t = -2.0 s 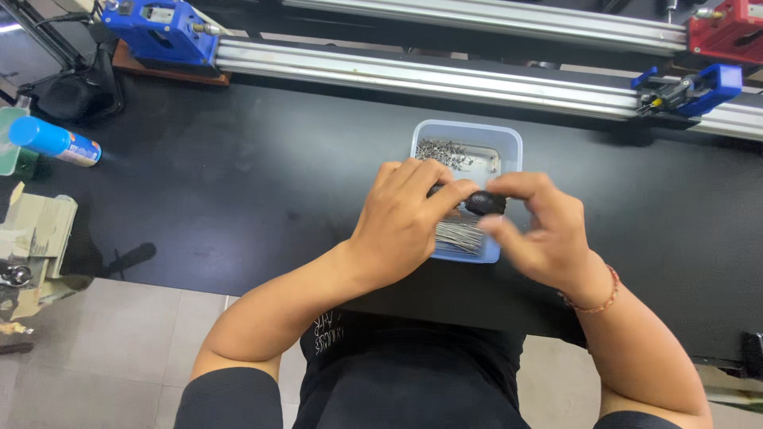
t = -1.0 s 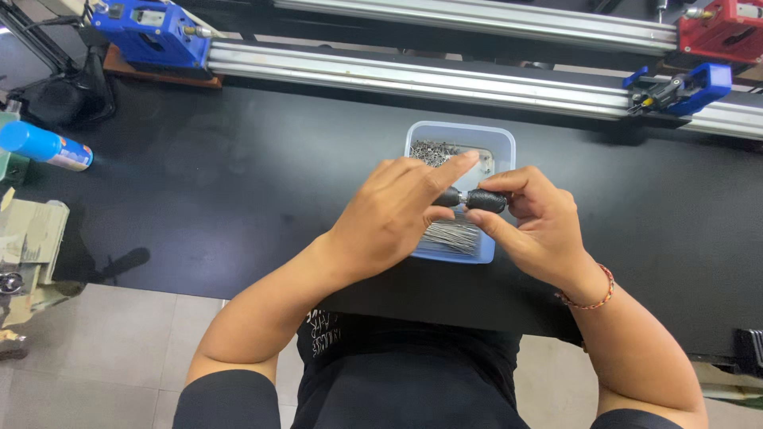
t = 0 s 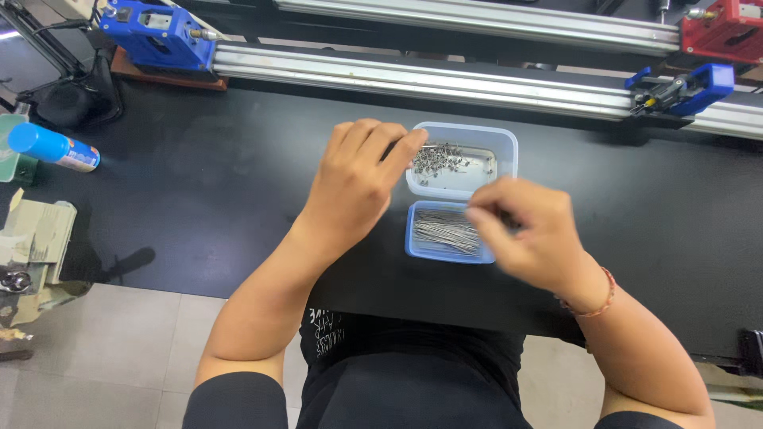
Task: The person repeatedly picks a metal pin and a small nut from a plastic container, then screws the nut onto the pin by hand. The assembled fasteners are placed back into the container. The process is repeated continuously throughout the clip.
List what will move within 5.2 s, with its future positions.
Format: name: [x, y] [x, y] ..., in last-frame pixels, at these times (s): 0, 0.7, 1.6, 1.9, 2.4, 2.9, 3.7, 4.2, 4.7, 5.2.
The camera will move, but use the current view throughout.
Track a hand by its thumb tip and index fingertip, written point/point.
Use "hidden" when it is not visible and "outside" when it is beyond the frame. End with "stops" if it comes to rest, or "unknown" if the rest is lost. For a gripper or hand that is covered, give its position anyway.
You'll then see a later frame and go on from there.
black-handled tool with thin metal rod: [442, 208] [432, 222] [442, 214] [440, 216] [438, 192] [440, 187] [440, 193] [443, 195] [447, 201] [437, 194]
black oval twisting knob: [509, 219] hidden hidden hidden [515, 203] [485, 190] [472, 195] [474, 196] [482, 203] [483, 203]
thin metal pin: hidden [461, 221] [462, 213] [465, 214] [454, 163] [450, 162] [452, 189] [455, 192] [462, 229] [464, 226]
left hand: [406, 150]/[425, 134] [440, 222]/[450, 212] [449, 214]/[462, 207] [458, 240]/[469, 214] [445, 203]/[459, 181] [442, 190]/[453, 171] [442, 203]/[459, 179] [444, 200]/[459, 176] [446, 200]/[462, 179] [446, 191]/[475, 183]
right hand: [482, 206]/[481, 204] [477, 205]/[479, 211] [487, 206]/[467, 212] [478, 205]/[467, 212] [509, 210]/[501, 196] [495, 192]/[492, 182] [486, 201]/[478, 187] [484, 204]/[475, 205] [508, 200]/[477, 195] [509, 175]/[486, 249]

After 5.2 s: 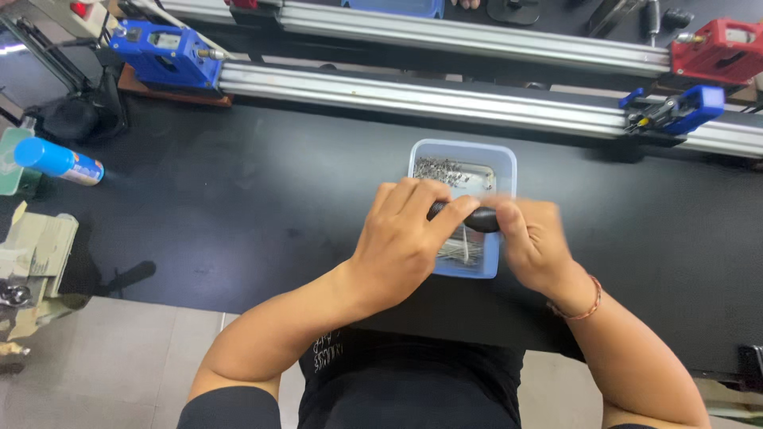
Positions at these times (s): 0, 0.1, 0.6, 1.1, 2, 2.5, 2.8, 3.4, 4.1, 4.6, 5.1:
black-handled tool with thin metal rod: [439, 211] [435, 207] [436, 208] [432, 208] [443, 213] [414, 170] [422, 186] [420, 214] [442, 235] [437, 207] [434, 203]
black oval twisting knob: [483, 219] [483, 220] [480, 219] [479, 219] [490, 218] [504, 225] [513, 230] [529, 238] [509, 227] [495, 220] [482, 204]
thin metal pin: [465, 242] [464, 230] hidden hidden [467, 215] hidden hidden hidden hidden hidden hidden
thin metal pin: hidden hidden hidden hidden hidden hidden hidden [465, 219] [463, 236] [461, 227] [459, 218]
left hand: [447, 208]/[475, 201] [448, 210]/[465, 204] [444, 210]/[471, 200] [446, 215]/[466, 202] [461, 219]/[465, 179] [412, 166]/[429, 144] [427, 199]/[441, 163] [434, 225]/[445, 201] [456, 256]/[467, 237] [438, 207]/[449, 187] [437, 205]/[447, 185]
right hand: [508, 192]/[487, 265] [493, 230]/[497, 191] [504, 199]/[472, 217] [504, 201]/[471, 212] [480, 231]/[494, 205] [447, 246]/[450, 239] [460, 246]/[462, 251] [485, 241]/[482, 244] [476, 226]/[467, 233] [489, 229]/[489, 217] [488, 213]/[490, 198]

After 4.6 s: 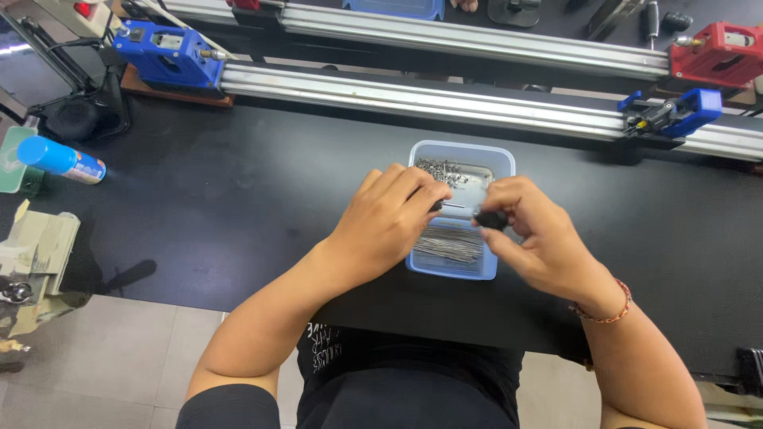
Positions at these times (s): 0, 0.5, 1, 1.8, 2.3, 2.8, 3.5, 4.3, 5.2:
black-handled tool with thin metal rod: [435, 206] [432, 202] [442, 209] [456, 212] [453, 217] [451, 217] [436, 221] [442, 214] [417, 207]
black oval twisting knob: [492, 219] [480, 204] [475, 213] [487, 216] [485, 221] [484, 221] [489, 223] hidden hidden
thin metal pin: [459, 226] [457, 217] [455, 208] [466, 215] [464, 221] [462, 220] [463, 222] [462, 217] hidden
left hand: [436, 206]/[447, 187] [435, 204]/[445, 185] [443, 216]/[456, 195] [447, 203]/[475, 172] [453, 211]/[471, 172] [455, 214]/[473, 176] [454, 235]/[460, 157] [451, 228]/[469, 179] [429, 224]/[447, 176]
right hand: [487, 228]/[486, 217] [485, 212]/[488, 198] [492, 215]/[468, 214] [496, 196]/[483, 253] [485, 205]/[476, 240] [488, 205]/[476, 236] [485, 234]/[488, 209] [475, 223]/[466, 213] [466, 246]/[470, 249]

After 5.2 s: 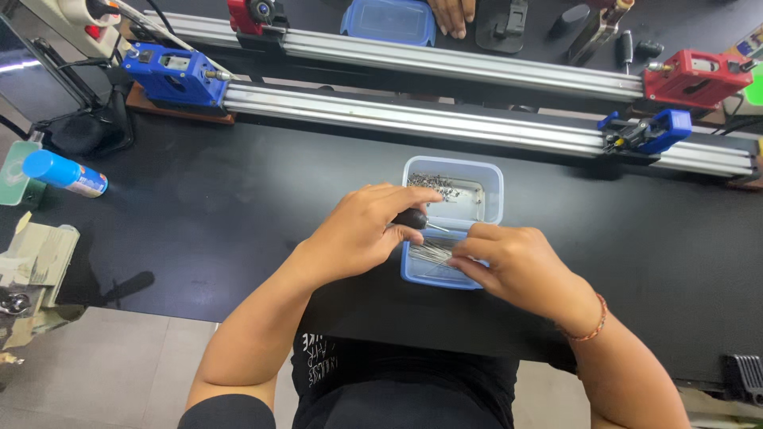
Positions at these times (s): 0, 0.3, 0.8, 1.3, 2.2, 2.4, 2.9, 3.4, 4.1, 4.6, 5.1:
black-handled tool with thin metal rod: [411, 219] [422, 253] [431, 247] [430, 225] [430, 223] [431, 225] [423, 218] [424, 220] [441, 229] [426, 223] [427, 226]
black oval twisting knob: hidden hidden hidden [517, 228] [460, 224] [466, 228] [465, 228] [469, 231] [475, 231] [473, 235] [478, 240]
thin metal pin: hidden [454, 254] [455, 245] [449, 236] [441, 222] [446, 245] [450, 238] [452, 235] [452, 229] stops
left hand: [422, 235]/[439, 190] [439, 260]/[448, 248] [449, 269]/[454, 245] [441, 237]/[452, 221] [431, 227]/[445, 210] [434, 231]/[450, 211] [437, 225]/[454, 209] [415, 221]/[455, 216] [428, 224]/[454, 218] [408, 227]/[457, 220] [428, 217]/[463, 202]
right hand: [458, 256]/[463, 260] [471, 242]/[470, 252] [473, 241]/[456, 245] [486, 228]/[483, 221] [468, 233]/[460, 217] [479, 236]/[456, 228] [483, 210]/[457, 213] [493, 214]/[477, 267] [471, 244]/[478, 221] [465, 247]/[471, 219] [471, 249]/[480, 229]

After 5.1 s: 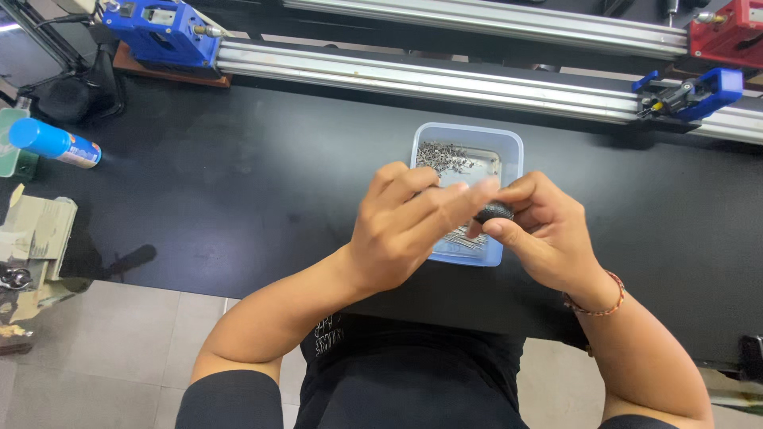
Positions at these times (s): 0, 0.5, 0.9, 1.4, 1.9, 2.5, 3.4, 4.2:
black-handled tool with thin metal rod: [439, 198] [440, 201] [456, 205] [453, 202] [422, 176] [422, 216] [439, 198] [443, 195]
black oval twisting knob: [494, 213] [520, 197] [519, 208] [519, 220] [527, 220] [536, 219] [521, 207] [474, 197]
thin metal pin: hidden hidden hidden hidden hidden [469, 206] hidden [454, 192]
left hand: [441, 189]/[482, 173] [456, 226]/[466, 157] [451, 198]/[475, 175] [456, 199]/[474, 172] [425, 185]/[442, 144] [437, 222]/[449, 199] [450, 212]/[463, 191] [446, 199]/[456, 180]
right hand: [486, 223]/[496, 202] [507, 214]/[539, 202] [487, 209]/[475, 203] [482, 211]/[484, 200] [461, 236]/[464, 240] [495, 209]/[490, 205] [501, 207]/[496, 186] [487, 210]/[479, 185]

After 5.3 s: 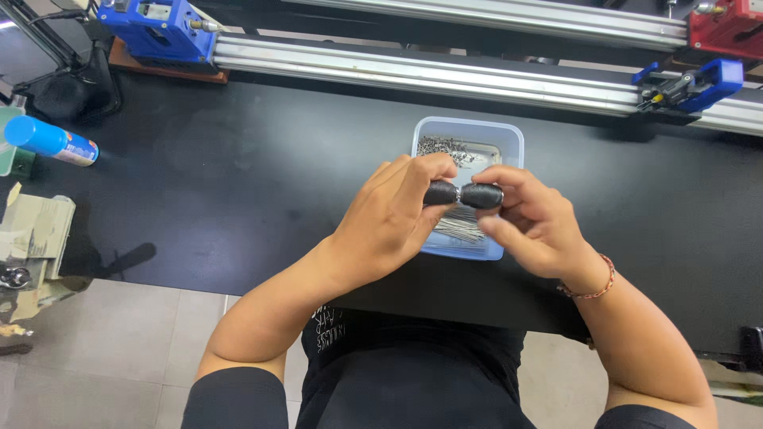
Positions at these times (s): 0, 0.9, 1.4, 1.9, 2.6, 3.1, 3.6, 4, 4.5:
black-handled tool with thin metal rod: [440, 193] [440, 193] [437, 194] [437, 193] [425, 187] [418, 182] [413, 203] [434, 229] [441, 220]
black oval twisting knob: [482, 195] [487, 202] [488, 204] [491, 204] [526, 194] [519, 208] [512, 221] hidden hidden
thin metal pin: [459, 197] [467, 219] [467, 215] hidden hidden hidden hidden hidden hidden
thin metal pin: hidden hidden hidden hidden hidden hidden [452, 210] [463, 230] [466, 221]
left hand: [451, 205]/[458, 173] [450, 198]/[478, 182] [451, 200]/[480, 182] [454, 200]/[484, 182] [404, 160]/[442, 115] [433, 197]/[449, 137] [429, 214]/[433, 190] [458, 255]/[459, 228] [457, 238]/[473, 222]
right hand: [489, 217]/[479, 180] [509, 173]/[500, 246] [504, 173]/[493, 244] [508, 170]/[502, 243] [506, 194]/[528, 195] [479, 223]/[477, 223] [476, 218]/[471, 219] [488, 229]/[469, 237] [477, 210]/[474, 221]

